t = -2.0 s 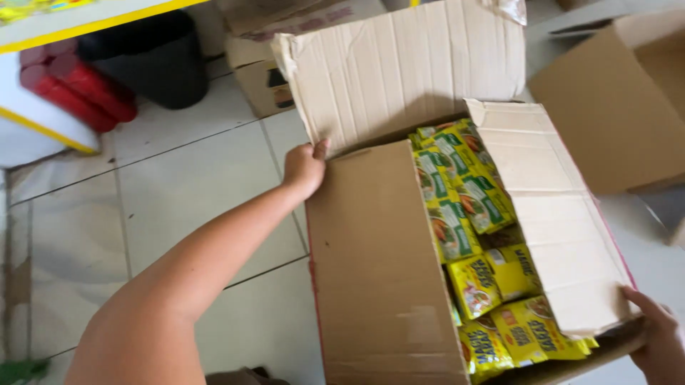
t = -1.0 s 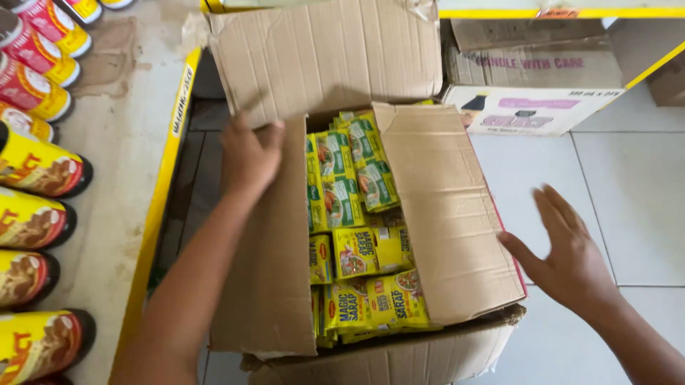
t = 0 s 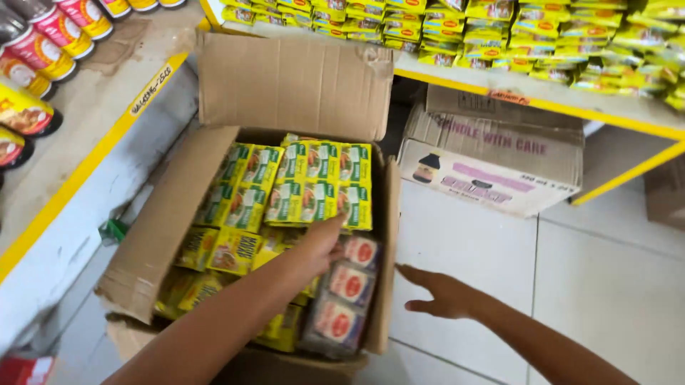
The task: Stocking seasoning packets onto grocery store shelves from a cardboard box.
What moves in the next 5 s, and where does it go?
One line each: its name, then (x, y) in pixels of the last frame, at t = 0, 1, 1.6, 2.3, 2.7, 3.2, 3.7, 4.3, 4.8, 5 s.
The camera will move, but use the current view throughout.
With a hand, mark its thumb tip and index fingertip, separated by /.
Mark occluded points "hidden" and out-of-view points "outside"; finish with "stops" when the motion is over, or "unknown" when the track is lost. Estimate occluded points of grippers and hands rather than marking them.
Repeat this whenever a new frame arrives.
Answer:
bundle of green-yellow Knorr packets: (321, 184) (321, 184) (272, 224) (257, 211) (268, 200) (260, 193) (252, 196) (266, 211) (276, 190) (300, 150)
left hand: (348, 213)/(348, 224) (319, 276)/(325, 277) (309, 292)/(306, 303) (283, 286)/(287, 288) (267, 255)/(275, 260) (276, 255)/(268, 253) (270, 245)/(266, 248) (272, 247)/(275, 243) (269, 208)/(264, 198) (287, 178)/(276, 160)
right hand: (412, 300)/(404, 259) (390, 237)/(384, 223) (315, 238)/(328, 229) (332, 243)/(326, 222) (324, 230)/(318, 225) (316, 231)/(315, 214) (309, 217)/(312, 208) (314, 223)/(318, 217) (337, 202)/(332, 197) (367, 173)/(357, 167)

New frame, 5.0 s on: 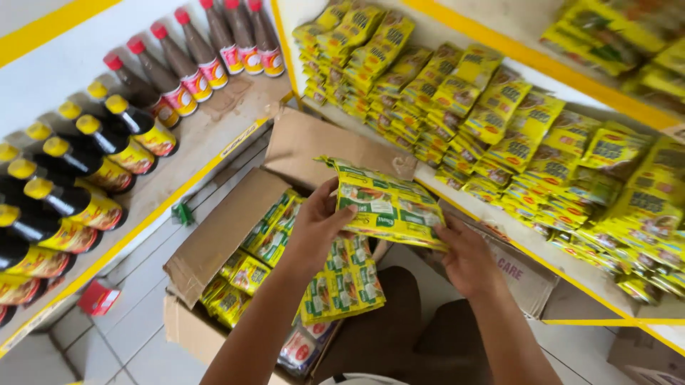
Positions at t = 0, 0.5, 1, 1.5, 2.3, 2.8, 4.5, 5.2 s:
bundle of green-yellow Knorr packets: (389, 206) (654, 309) outside outside outside outside stops
bundle of green-yellow Knorr packets: (342, 280) (342, 280) (342, 280) (342, 280) (342, 280) (342, 280) (373, 286) (586, 285)
left hand: (354, 209)/(350, 179) (592, 309)/(576, 227) outside outside outside (652, 162)/outside (372, 322)/(367, 311) unknown
right hand: (442, 229)/(431, 214) outside outside outside outside outside (398, 258)/(397, 254) unknown

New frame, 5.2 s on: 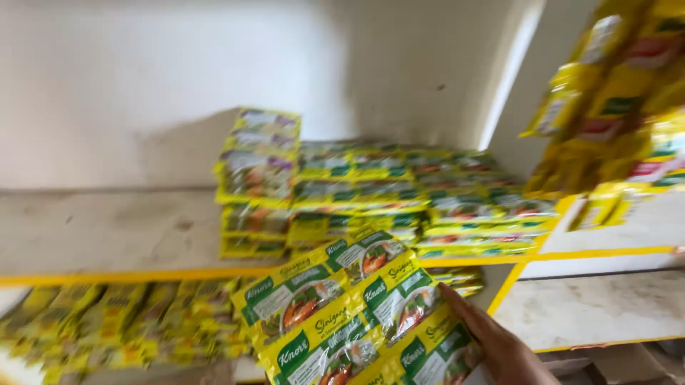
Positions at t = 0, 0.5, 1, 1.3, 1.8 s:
bundle of green-yellow Knorr packets: (338, 330) (487, 163) (485, 157) (482, 172) (488, 178)

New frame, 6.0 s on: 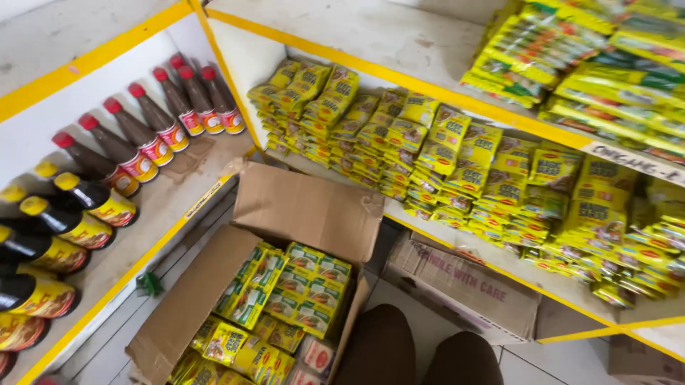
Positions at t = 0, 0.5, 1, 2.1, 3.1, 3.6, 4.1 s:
bundle of green-yellow Knorr packets: (308, 289) (308, 289) (298, 312) (308, 291) (327, 284) (603, 313) outside

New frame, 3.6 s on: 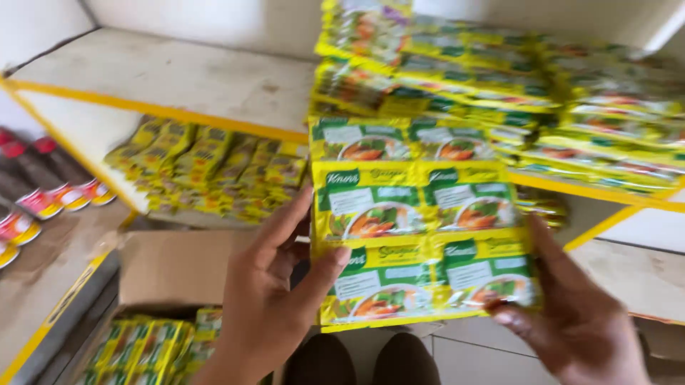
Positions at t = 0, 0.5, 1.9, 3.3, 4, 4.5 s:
bundle of green-yellow Knorr packets: (420, 222) (634, 116) outside stops
bundle of green-yellow Knorr packets: hidden hidden hidden (236, 334) (253, 372) (386, 282)
left hand: (339, 253)/(314, 185) (549, 97)/(555, 61) (398, 247)/(371, 191) (282, 344)/(296, 346) outside (413, 358)/(372, 281)
right hand: (496, 312)/(526, 224) (666, 190)/outside (507, 240)/(523, 208) (251, 324)/(255, 305) (311, 352)/(307, 324) outside/(524, 289)

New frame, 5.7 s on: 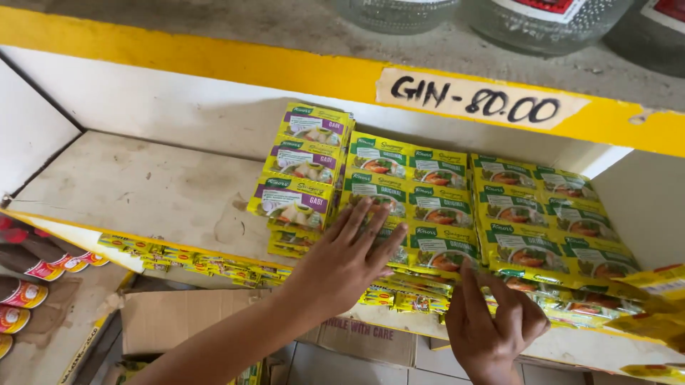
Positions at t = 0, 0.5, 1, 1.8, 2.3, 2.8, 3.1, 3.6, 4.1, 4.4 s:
bundle of green-yellow Knorr packets: (409, 203) (409, 200) (470, 230) hidden hidden hidden hidden hidden hidden hidden
bundle of green-yellow Knorr packets: hidden hidden outside outside outside (178, 318) (185, 317) (184, 319) (195, 319) (216, 337)
left hand: (394, 276)/(406, 226) (402, 275)/(418, 227) (355, 245)/(328, 208) (125, 378)/(120, 365) (242, 321)/(247, 316) (239, 324)/(244, 318) (232, 330)/(244, 319) (233, 333)/(241, 324) (226, 353)/(226, 342) (242, 368)/(236, 358)
right hand: (466, 283)/(469, 265) (455, 285)/(438, 259) (396, 278)/(392, 247) (217, 364)/(200, 345) (198, 315)/(180, 299) (206, 303)/(213, 274) (213, 298)/(225, 284) (215, 303)/(223, 295) (230, 304)/(230, 294) (261, 321)/(260, 299)

